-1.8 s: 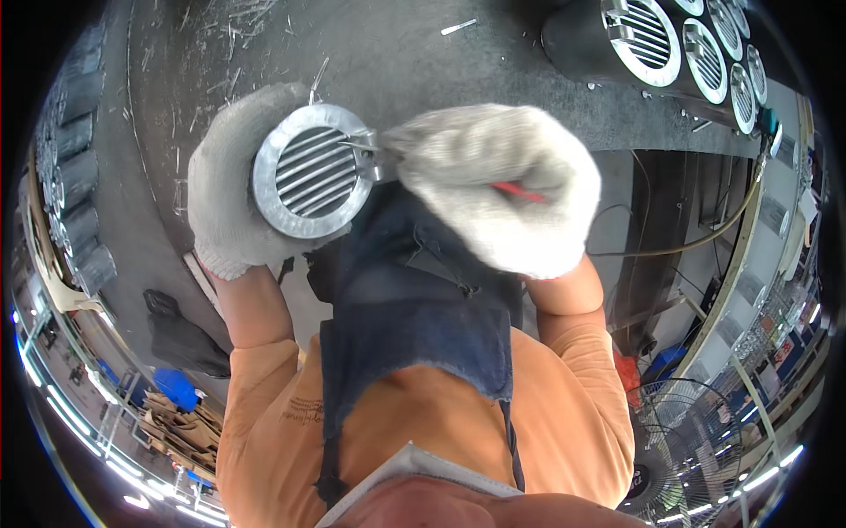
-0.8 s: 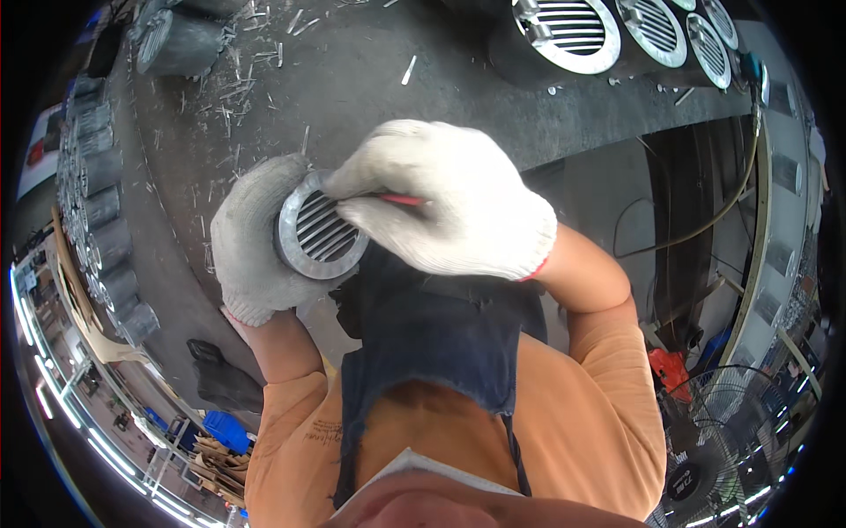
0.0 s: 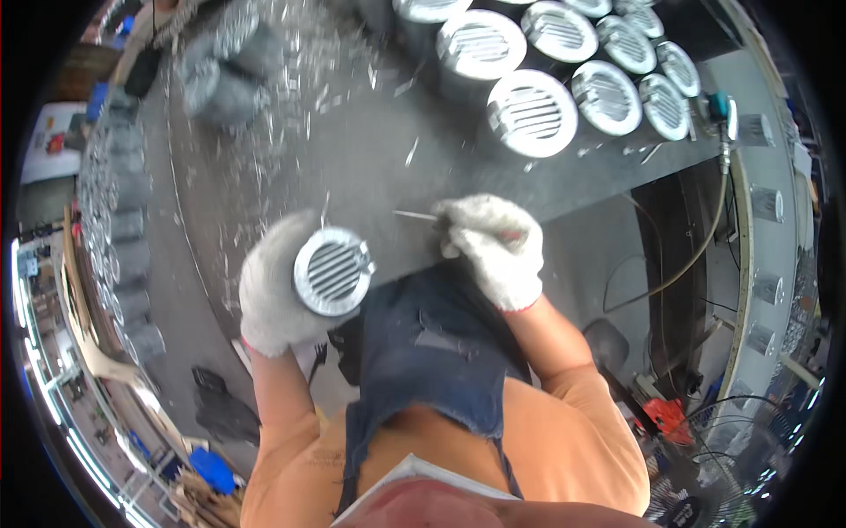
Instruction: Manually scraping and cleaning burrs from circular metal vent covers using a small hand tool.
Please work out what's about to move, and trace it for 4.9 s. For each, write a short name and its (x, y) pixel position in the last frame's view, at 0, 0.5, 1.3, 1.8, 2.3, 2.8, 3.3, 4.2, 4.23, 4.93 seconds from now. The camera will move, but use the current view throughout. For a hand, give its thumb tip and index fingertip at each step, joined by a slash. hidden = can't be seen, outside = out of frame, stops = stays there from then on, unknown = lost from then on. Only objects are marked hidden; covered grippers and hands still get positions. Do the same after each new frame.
cylindrical metal vent cover: (332, 272) (275, 231) (257, 214) (277, 204) (301, 194) hidden hidden hidden hidden hidden
thin red-handled scraping tool: (443, 220) (428, 204) (730, 117) (537, 139) (456, 161) (420, 172) (446, 203) hidden hidden hidden
left hand: (342, 301)/(306, 223) (210, 253)/(254, 220) (311, 210)/(251, 184) (291, 192)/(235, 169) (323, 175)/(272, 123) (363, 200)/(349, 148) (372, 209)/(351, 195) (368, 195)/(353, 192) stops
right hand: (452, 234)/(444, 213) (437, 214)/(431, 200) (748, 214)/(701, 79) unknown

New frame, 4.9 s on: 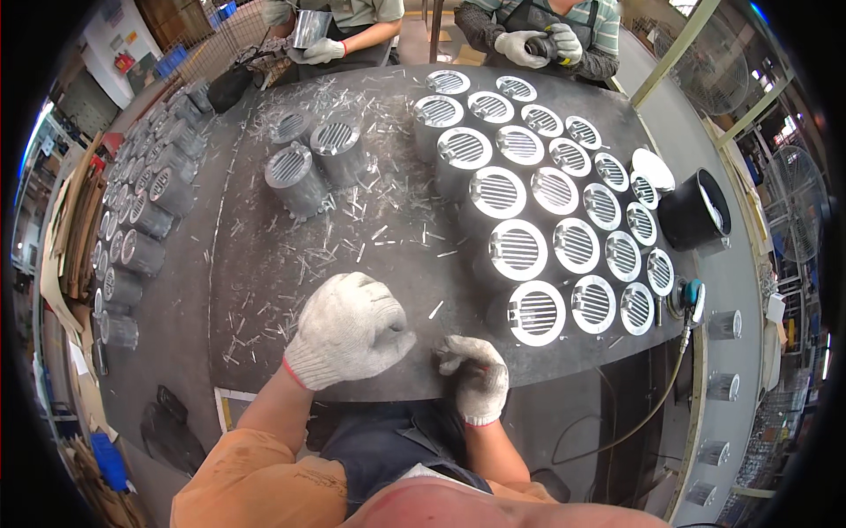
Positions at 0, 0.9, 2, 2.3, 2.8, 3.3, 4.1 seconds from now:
thin red-handled scraping tool: hidden (436, 348) (436, 355) (434, 350) (443, 345) (454, 345) (456, 341)
right hand: (505, 372)/(449, 342) (456, 362)/(457, 341) (440, 367)/(437, 355) (447, 365)/(441, 351) (447, 363)/(454, 352) (465, 364)/(471, 354) (472, 355)/(471, 344)

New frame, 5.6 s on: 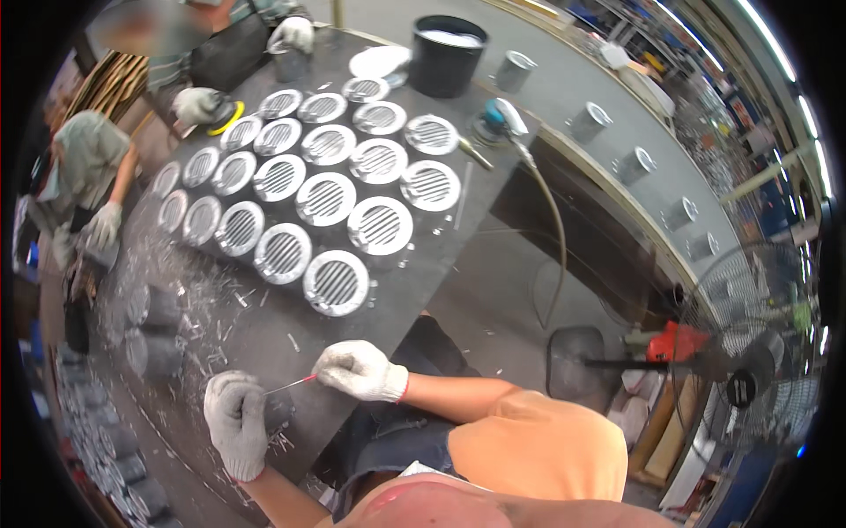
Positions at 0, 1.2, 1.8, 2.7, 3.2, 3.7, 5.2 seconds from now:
thin red-handled scraping tool: (299, 381) (318, 374) (318, 384) (305, 385) (305, 388) (305, 385) (314, 384)
right hand: (321, 376)/(317, 377) (338, 371)/(327, 367) (337, 376)/(325, 380) (323, 383)/(313, 372) (321, 387)/(312, 374) (320, 385)/(312, 372) (326, 389)/(317, 378)

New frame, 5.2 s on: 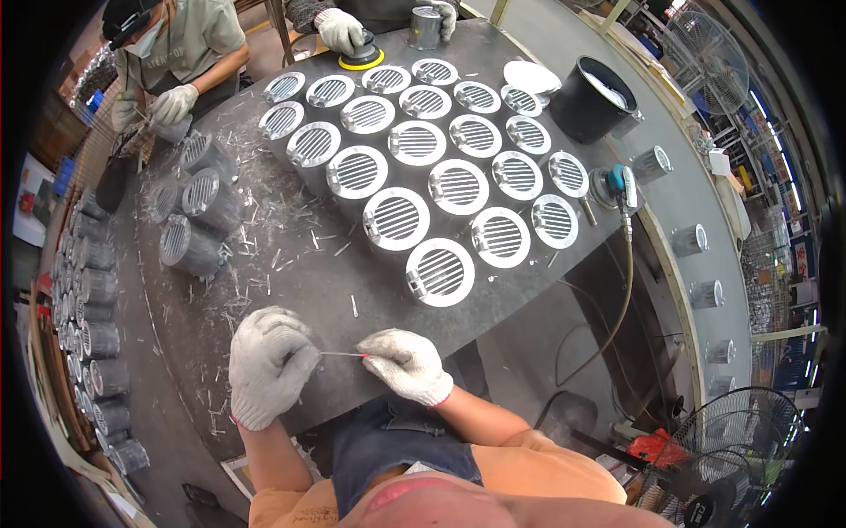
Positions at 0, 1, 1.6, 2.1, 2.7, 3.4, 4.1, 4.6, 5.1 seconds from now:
cylindrical metal vent cover: hidden hidden (277, 349) (299, 393) (289, 385) (296, 392) (305, 397) (292, 384) (316, 399)
thin red-handled scraping tool: (354, 354) (363, 343) (379, 336) (392, 330) (354, 372) (338, 376) (309, 347) (313, 386) (398, 359)
left hand: (310, 352)/(305, 350) (314, 353)/(306, 348) (318, 359)/(249, 334) (321, 399)/(259, 364) (314, 394)/(251, 364) (322, 399)/(259, 369) (294, 415)/(275, 353) (314, 398)/(251, 366) (329, 405)/(294, 373)
right hand: (364, 363)/(361, 350) (373, 343)/(366, 334) (394, 331)/(386, 322) (423, 332)/(414, 321) (378, 374)/(363, 368) (323, 388)/(311, 372) (312, 356)/(294, 332) (357, 388)/(338, 372) (403, 360)/(387, 353)

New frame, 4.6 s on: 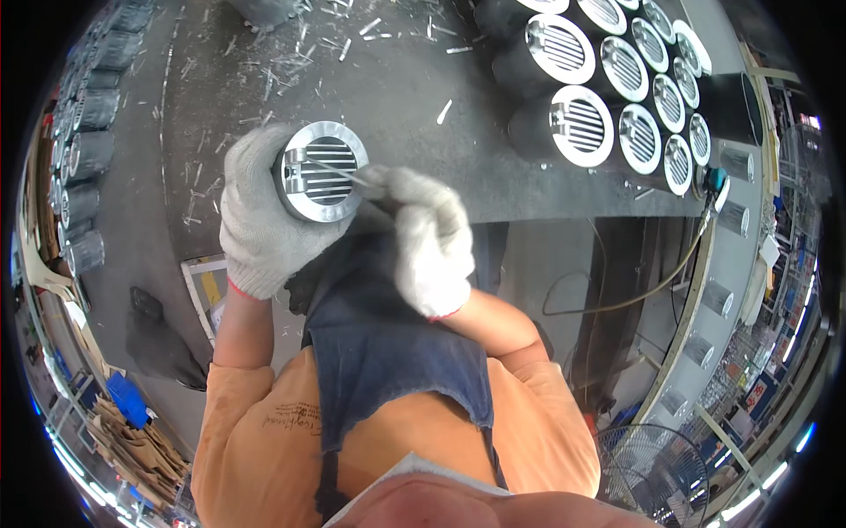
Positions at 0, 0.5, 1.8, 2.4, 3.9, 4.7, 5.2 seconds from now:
cylindrical metal vent cover: (322, 173) (344, 202) (356, 208) (352, 204) outside stops
cylindrical metal vent cover: hidden hidden hidden hidden hidden (95, 155) (226, 161)
thin red-handled scraping tool: (360, 181) (475, 194) (415, 205) (460, 207) hidden (456, 171) (457, 181)
left hand: (339, 201)/(281, 130) (355, 217)/(340, 155) (361, 213)/(348, 174) (363, 216)/(345, 156) (212, 26)/(168, 19) (84, 145)/(75, 156) (217, 169)/(197, 135)
right hand: (418, 204)/(403, 174) (479, 198)/(467, 181) (432, 223)/(423, 205) (500, 187)/(482, 173) (503, 182)/(498, 163) (459, 176)/(455, 157) (452, 175)/(448, 158)

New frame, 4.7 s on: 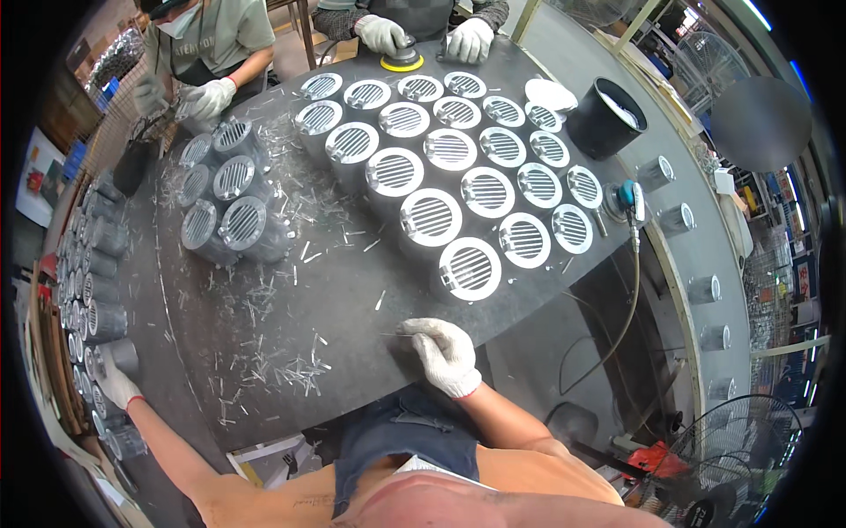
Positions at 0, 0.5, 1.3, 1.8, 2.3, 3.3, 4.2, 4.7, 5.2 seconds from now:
cylindrical metal vent cover: (116, 359) (243, 376) (358, 377) (357, 383) (351, 379) (340, 386) (297, 376) (323, 371) (348, 381)
thin red-handled scraping tool: (410, 335) (411, 345) (412, 363) (395, 369) (414, 379) hidden hidden (418, 338) (419, 347)
left hand: (104, 348)/(96, 355) (238, 382)/(216, 360) (364, 383)/(348, 351) (363, 384)/(345, 362) (360, 382)/(331, 355) (341, 424)/(321, 347) (322, 378)/(259, 353) (335, 383)/(294, 343) (354, 393)/(335, 352)
right hand: (414, 338)/(404, 326) (408, 340)/(399, 329) (425, 360)/(414, 350) (399, 375)/(394, 366) (428, 368)/(412, 359) (358, 340)/(340, 318) (355, 394)/(342, 376) (417, 339)/(410, 332) (418, 353)/(413, 343)

